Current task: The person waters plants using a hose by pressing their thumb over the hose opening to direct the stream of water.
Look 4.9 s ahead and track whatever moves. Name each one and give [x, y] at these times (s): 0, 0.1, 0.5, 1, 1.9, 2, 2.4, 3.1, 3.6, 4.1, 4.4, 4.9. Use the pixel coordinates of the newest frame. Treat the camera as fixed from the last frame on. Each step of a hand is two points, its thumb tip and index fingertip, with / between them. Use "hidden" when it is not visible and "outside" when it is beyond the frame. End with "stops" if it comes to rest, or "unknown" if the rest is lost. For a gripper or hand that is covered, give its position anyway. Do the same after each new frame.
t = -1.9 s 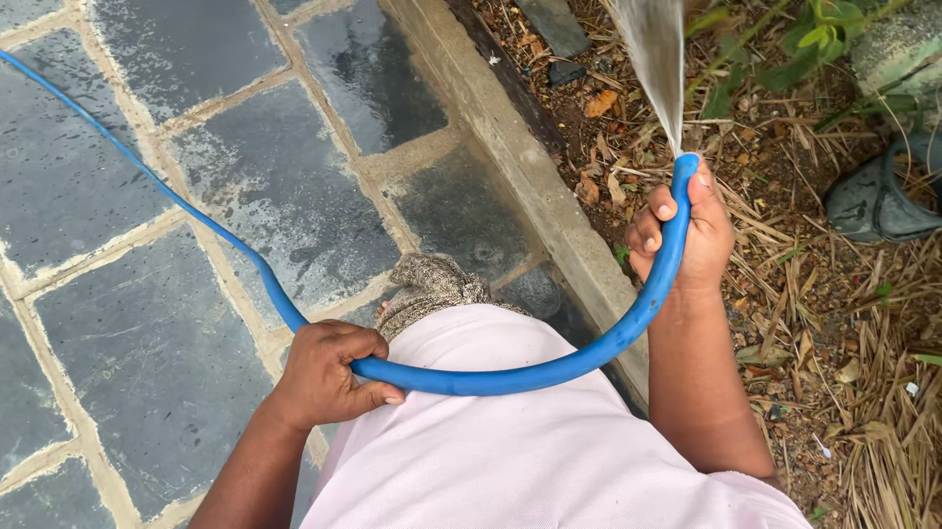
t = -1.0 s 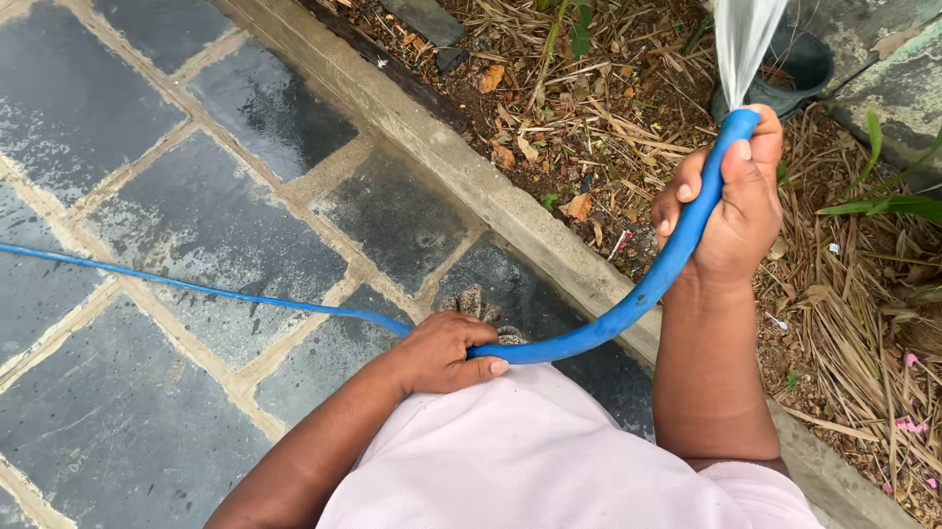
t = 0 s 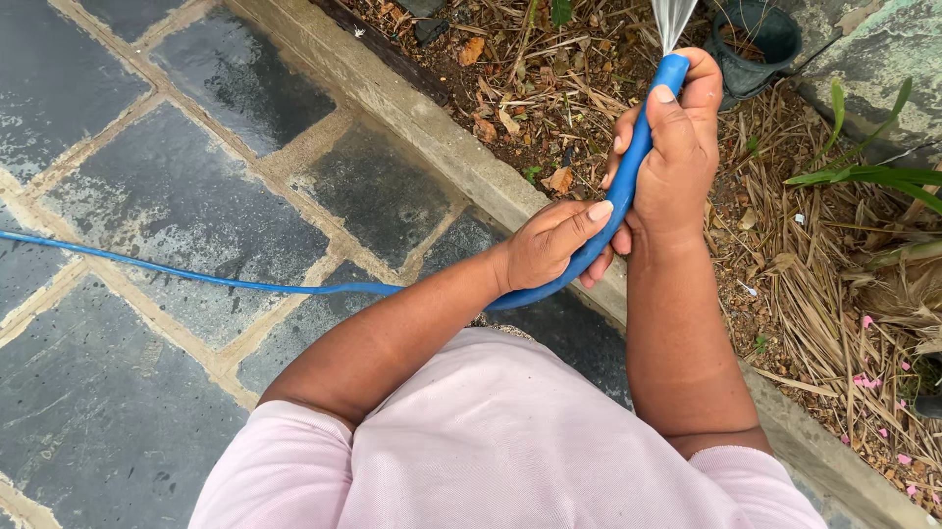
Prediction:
blue garden hose: [584, 256] [591, 264] [604, 262] [579, 270] [580, 241] [588, 239] [592, 267] [549, 262] [546, 268] [558, 284] [561, 289] [565, 291]
left hand: [601, 204]/[620, 250] [602, 215]/[621, 258] [607, 210]/[626, 266] [572, 233]/[590, 285] [578, 197]/[590, 252] [584, 194]/[597, 250] [592, 234]/[593, 286] [543, 226]/[558, 276] [541, 235]/[552, 284] [559, 259]/[563, 295] [562, 267]/[565, 299] [566, 271]/[568, 303]
right hand: [666, 86]/[671, 61] [658, 105]/[665, 76] [655, 117]/[667, 89] [599, 162]/[610, 130] [604, 134]/[609, 109] [617, 126]/[625, 98] [619, 176]/[623, 158] [560, 162]/[567, 136] [558, 176]/[562, 155] [565, 209]/[561, 201] [568, 217]/[565, 212] [577, 222]/[575, 213]

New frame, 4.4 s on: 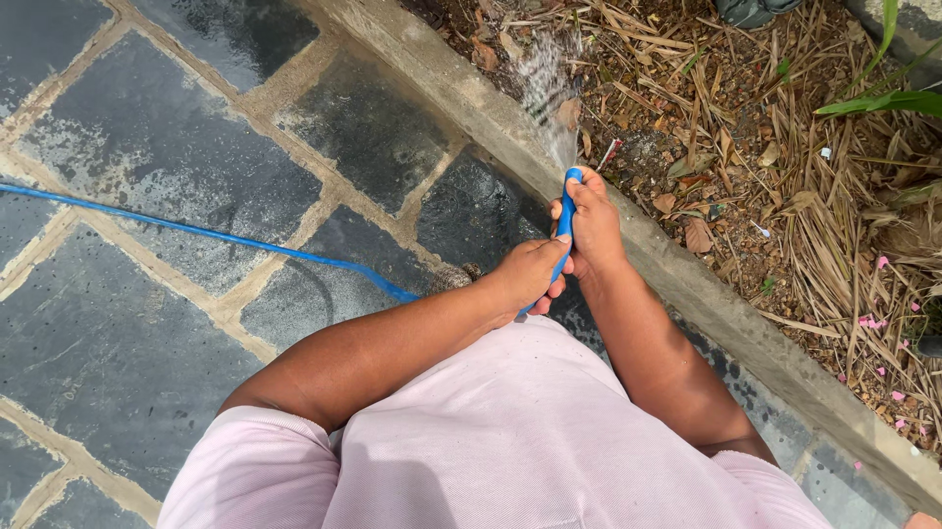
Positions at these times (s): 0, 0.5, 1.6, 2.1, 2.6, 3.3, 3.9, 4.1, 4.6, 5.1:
blue garden hose: [562, 257] [567, 260] [559, 232] [538, 216] [528, 209] [553, 221] [530, 237] [542, 242] [558, 227] [547, 249]
left hand: [564, 235]/[566, 270] [568, 241]/[569, 275] [553, 240]/[556, 283] [533, 225]/[545, 269] [520, 214]/[537, 259] [548, 226]/[552, 272] [523, 210]/[538, 256] [536, 217]/[546, 263] [553, 231]/[560, 273] [544, 229]/[551, 269]
right hand: [573, 177]/[570, 171] [583, 183]/[580, 172] [581, 173]/[596, 138] [552, 153]/[568, 117] [533, 144]/[539, 112] [573, 158]/[586, 129] [536, 141]/[542, 111] [554, 148]/[561, 119] [581, 163]/[598, 129] [558, 166]/[559, 147]

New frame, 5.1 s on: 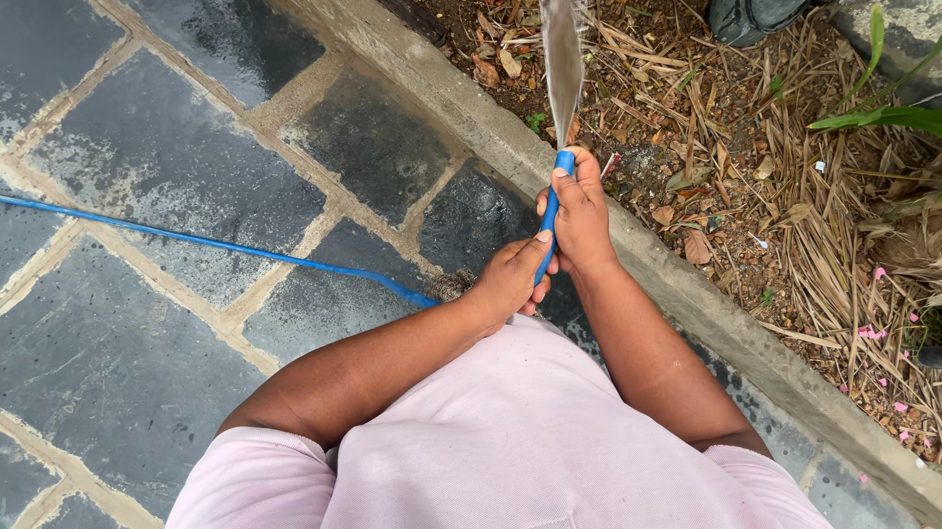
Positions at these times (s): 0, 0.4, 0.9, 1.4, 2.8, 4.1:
blue garden hose: [548, 253] [548, 257] [551, 259] [562, 234] [542, 230] [531, 221]
right hand: [560, 171]/[561, 153] [560, 178]/[558, 165] [568, 178]/[567, 166] [587, 172]/[601, 141] [555, 173]/[558, 159] [540, 157]/[548, 127]

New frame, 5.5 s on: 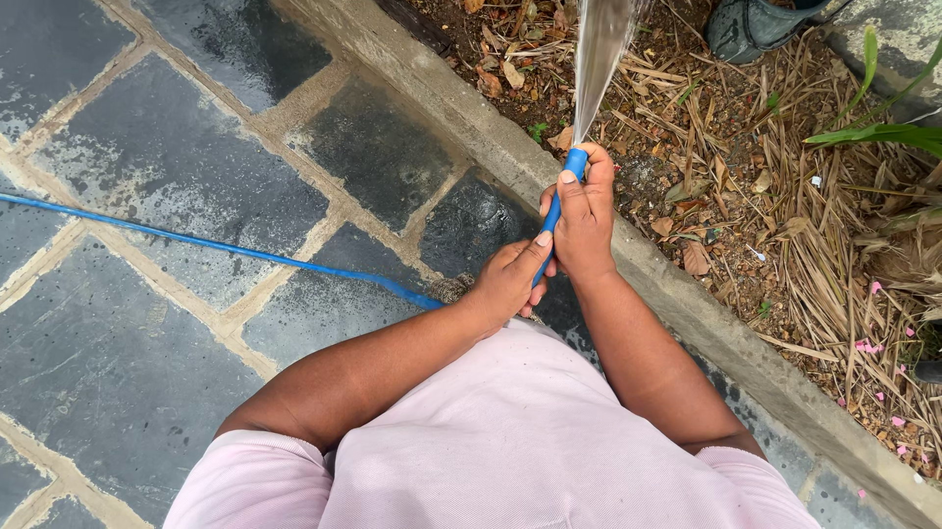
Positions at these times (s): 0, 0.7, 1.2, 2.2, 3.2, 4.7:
blue garden hose: [549, 228] [535, 250] [561, 252] [602, 212] [564, 127] [564, 117]
left hand: [545, 233]/[549, 274] [532, 252]/[542, 274] [558, 259]/[561, 279] [592, 217]/[574, 232] [552, 120]/[535, 149] [557, 106]/[544, 144]
right hand: [565, 173]/[577, 147] [545, 192]/[541, 185] [590, 196]/[595, 182] [676, 154]/[685, 146] [615, 82]/[624, 75] [607, 72]/[617, 61]

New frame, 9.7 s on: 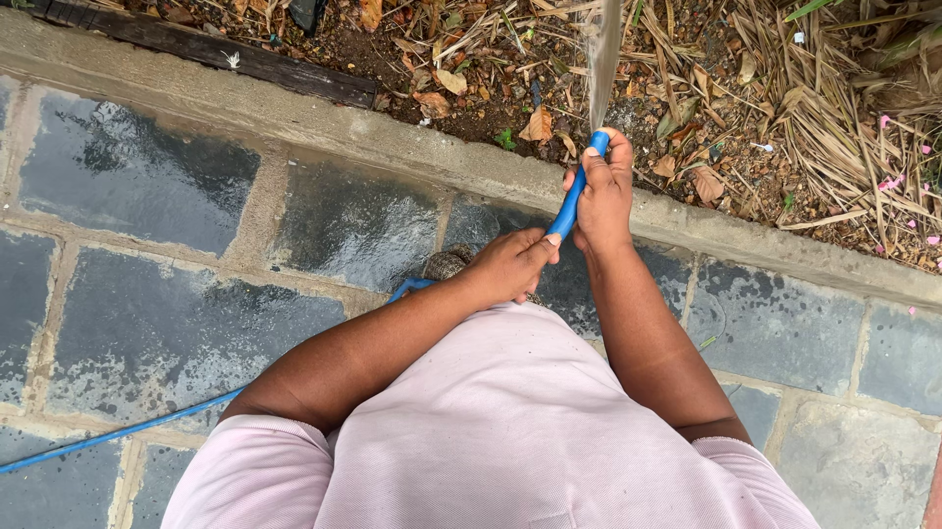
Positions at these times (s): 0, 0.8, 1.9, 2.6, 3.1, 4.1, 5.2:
blue garden hose: [561, 226] [576, 239] [578, 244] [570, 236] [559, 231] [565, 236] [555, 228]
left hand: [556, 237]/[549, 265] [569, 251]/[557, 277] [570, 257]/[557, 281] [563, 247]/[548, 279] [554, 241]/[547, 275] [562, 245]/[550, 277] [550, 240]/[545, 271]
right hand: [589, 150]/[595, 132] [618, 173]/[627, 157] [620, 179]/[628, 164] [605, 169]/[613, 152] [579, 165]/[583, 147] [600, 174]/[610, 153] [576, 168]/[578, 153]

